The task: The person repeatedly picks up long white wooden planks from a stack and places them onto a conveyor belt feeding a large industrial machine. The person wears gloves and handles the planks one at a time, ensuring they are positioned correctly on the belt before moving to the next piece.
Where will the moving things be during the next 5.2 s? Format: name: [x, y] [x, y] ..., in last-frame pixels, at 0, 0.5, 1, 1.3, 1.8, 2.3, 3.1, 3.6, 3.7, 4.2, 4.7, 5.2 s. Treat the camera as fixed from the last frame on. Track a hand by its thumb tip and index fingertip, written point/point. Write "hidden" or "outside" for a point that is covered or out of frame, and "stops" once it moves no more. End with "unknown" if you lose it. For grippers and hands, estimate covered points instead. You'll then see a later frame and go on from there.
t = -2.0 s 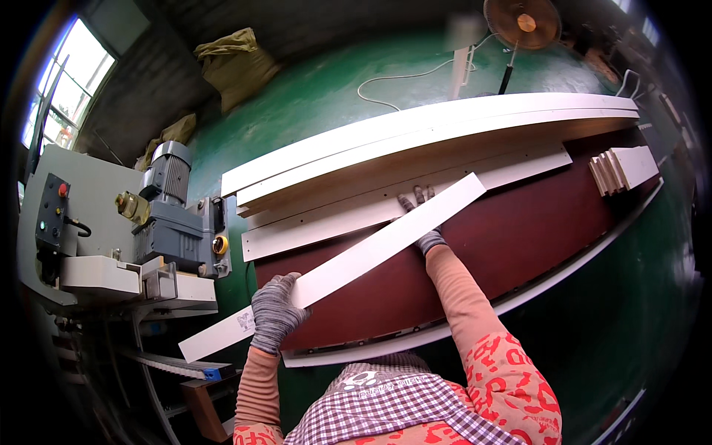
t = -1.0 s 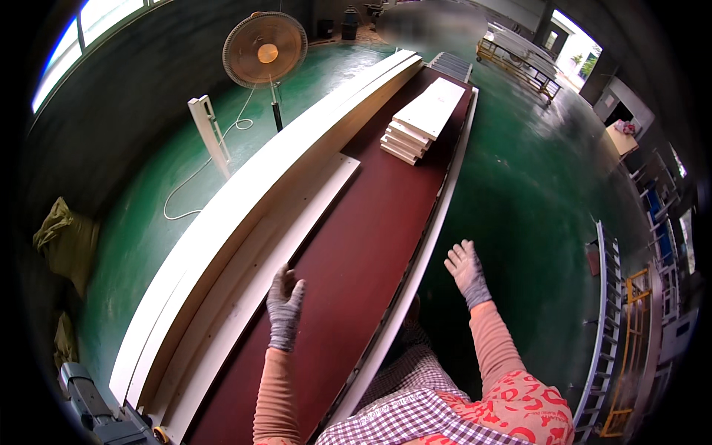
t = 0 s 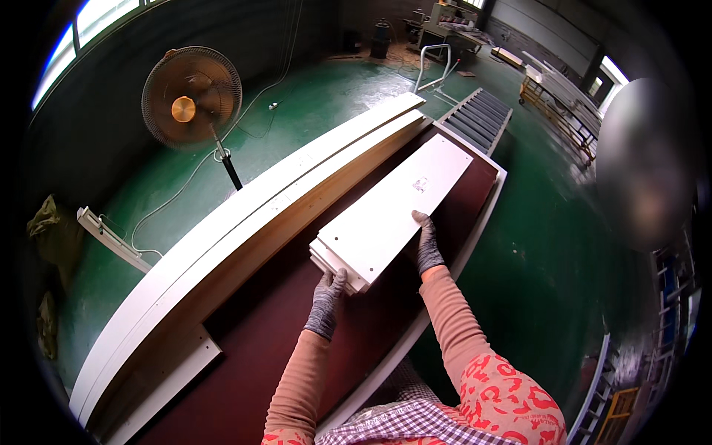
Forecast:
stack of short white boards: [392, 211] [406, 155] [329, 249] stops
long white plank: hidden hidden hidden hidden hidden hidden hidden [118, 420] [116, 414] [120, 402] stops
left hand: [342, 268]/[341, 263] [376, 191]/[376, 190] outside unknown
right hand: [414, 210]/[409, 206] [432, 149]/[425, 150] [282, 316]/[276, 306] outside unknown

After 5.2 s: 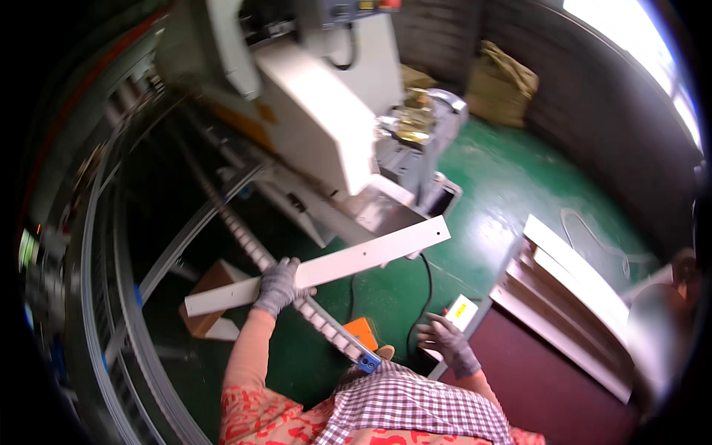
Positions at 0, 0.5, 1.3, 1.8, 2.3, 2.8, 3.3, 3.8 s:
long white plank: [320, 270] [529, 335] [581, 309] stops
left hand: [313, 293]/[296, 267] [469, 336]/[492, 296] [502, 314]/[514, 288] [374, 310]/[370, 295] [333, 324]/[328, 312] [350, 315]/[344, 304] [345, 314]/[343, 305] [336, 303]/[336, 298]
right hand: [437, 323]/[429, 316] [543, 327]/[531, 323] [560, 342]/[557, 335] [498, 354]/[489, 345] [440, 360]/[434, 354] [456, 368]/[448, 362] [460, 382]/[455, 373] outside

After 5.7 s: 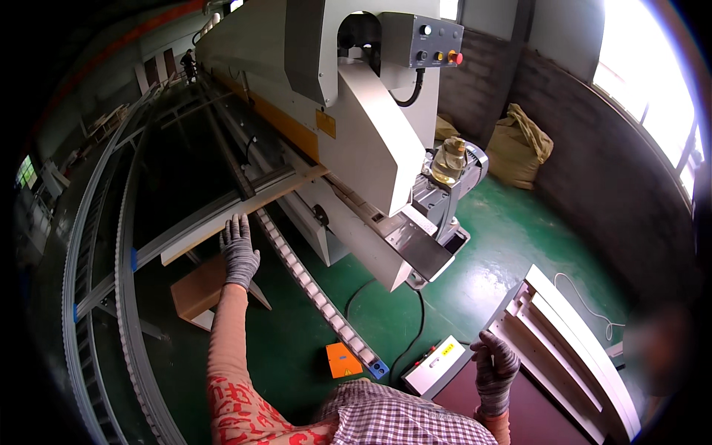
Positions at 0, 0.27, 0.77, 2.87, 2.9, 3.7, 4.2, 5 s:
long white plank: [243, 209] [264, 216] [307, 236] [568, 353] stops
long white plank: [204, 106] [204, 106] [204, 106] [204, 106] [204, 106] [204, 106] [204, 106] [297, 238]
left hand: [256, 249]/[241, 211] [254, 245]/[241, 207] [254, 285]/[247, 277] [511, 438]/[538, 424] outside/[538, 442] outside [321, 260]/[310, 247] [256, 285]/[250, 261]
right hand: [483, 347]/[481, 336] [471, 355]/[471, 344] [441, 361]/[441, 351] [508, 370]/[505, 365] [504, 369]/[500, 364] [467, 374]/[462, 370] [462, 372]/[457, 369] [441, 374]/[436, 371]

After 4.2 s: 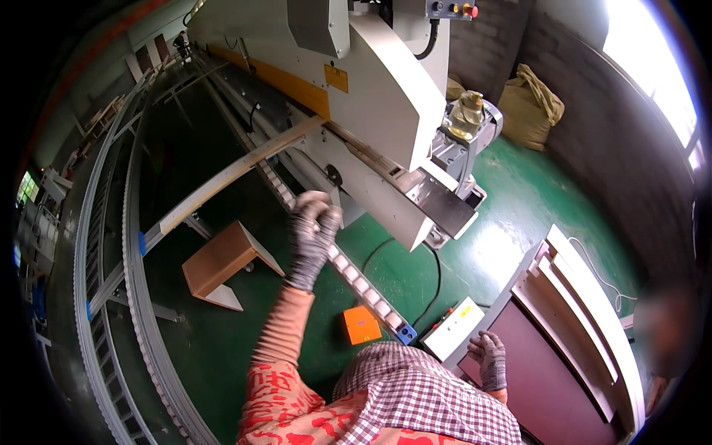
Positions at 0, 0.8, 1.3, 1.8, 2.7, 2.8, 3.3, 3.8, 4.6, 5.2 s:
long white plank: [228, 176] [314, 201] [506, 288] [585, 334] [589, 318] stops
long white plank: hidden hidden hidden hidden [234, 121] [234, 121] [234, 121] [234, 121] [234, 121] [307, 177]
left hand: [342, 219]/[329, 205] [270, 253]/[262, 229] [375, 335]/[377, 300] [505, 289]/[527, 265] [436, 329]/[440, 313] [425, 325]/[427, 314] [409, 318]/[411, 308] [337, 265]/[326, 246] [302, 200]/[279, 175] [256, 221]/[254, 203]
right hand: [487, 336]/[481, 332] [467, 337]/[460, 335] [477, 336]/[459, 317] [585, 338]/[579, 336] [533, 345]/[530, 341] [513, 346]/[510, 341] [465, 351]/[463, 347] [467, 351]/[464, 347] [468, 352]/[467, 352] [462, 345]/[461, 344]

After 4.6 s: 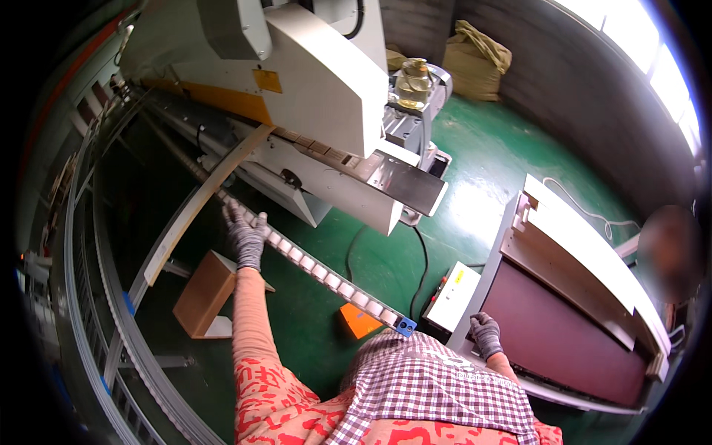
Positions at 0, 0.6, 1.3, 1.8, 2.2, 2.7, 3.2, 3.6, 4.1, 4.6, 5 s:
long white plank: [202, 196] [259, 190] [481, 272] [536, 328] [554, 325] stops
left hand: [261, 217]/[232, 198] [225, 248]/[218, 231] [362, 344]/[362, 309] [464, 319]/[487, 282] [502, 309]/[522, 284] [429, 317]/[432, 300] [370, 294]/[364, 280] [326, 287]/[315, 273] [299, 279]/[283, 261] [286, 270]/[268, 249] [282, 261]/[261, 239]
right hand: [472, 320]/[471, 319] [464, 316]/[463, 315] [491, 333]/[464, 320] [554, 333]/[545, 329] [557, 340]/[547, 336] [514, 330]/[508, 325] [485, 310]/[478, 306] [462, 315]/[455, 312] [447, 318]/[442, 313] [440, 324]/[436, 319] [439, 331]/[436, 325]

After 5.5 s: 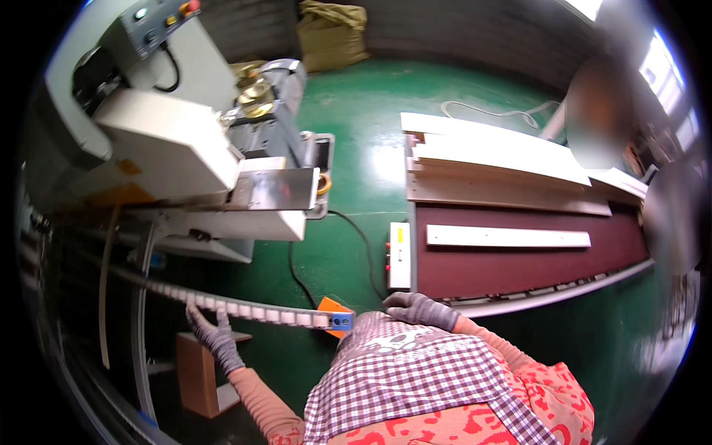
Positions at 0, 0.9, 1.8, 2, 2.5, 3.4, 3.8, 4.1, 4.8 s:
long white plank: [510, 238] [510, 238] [510, 238] [510, 238] [510, 238] [506, 246] [505, 240] [502, 207] [497, 201]
long white plank: [105, 284] [105, 284] [235, 229] [335, 219] [565, 247] [540, 234] [543, 224] [542, 189] [525, 180]
left hand: [220, 307]/[189, 300] [207, 277]/[173, 272] [219, 283]/[197, 266] [274, 279]/[250, 251] [440, 273]/[445, 227] [430, 256]/[433, 223] [421, 252]/[424, 226] [422, 217]/[424, 185] [406, 204]/[390, 188]
right hand: [390, 311]/[387, 303] [391, 302]/[389, 300] [389, 299]/[385, 293] [390, 284]/[377, 283] [511, 239]/[494, 241] [527, 252]/[522, 227] [527, 241]/[519, 225] [525, 210]/[517, 191] [526, 203]/[519, 207]

